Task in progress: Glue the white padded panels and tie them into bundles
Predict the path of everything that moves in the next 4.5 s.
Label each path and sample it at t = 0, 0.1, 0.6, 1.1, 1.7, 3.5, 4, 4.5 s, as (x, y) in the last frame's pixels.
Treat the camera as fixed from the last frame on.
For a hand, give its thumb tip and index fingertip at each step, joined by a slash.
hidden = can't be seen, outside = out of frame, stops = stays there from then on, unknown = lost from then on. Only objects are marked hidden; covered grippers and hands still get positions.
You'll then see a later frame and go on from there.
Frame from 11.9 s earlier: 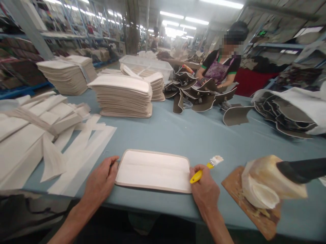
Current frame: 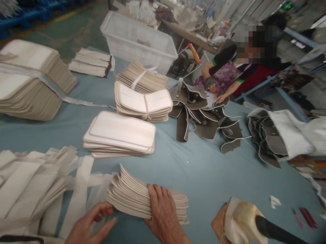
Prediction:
stack of white padded panels: (147, 198) (148, 197) (145, 201) (150, 203) (152, 203) hidden (17, 125) (61, 100)
left hand: (110, 214)/(106, 206) (102, 201)/(100, 192) (111, 168)/(125, 159) (113, 178)/(126, 166) (116, 184)/(127, 169) (25, 178)/(78, 168) outside/(10, 99) (20, 101)/(42, 97)
right hand: (152, 211)/(148, 186) (152, 210)/(150, 186) (154, 220)/(161, 191) (158, 222)/(162, 194) (162, 222)/(161, 193) unknown

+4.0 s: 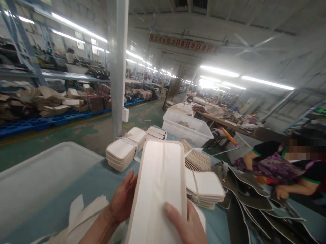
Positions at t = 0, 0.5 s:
stack of white padded panels: (159, 193) (150, 164)
left hand: (138, 172)/(155, 173) (137, 162)/(143, 160)

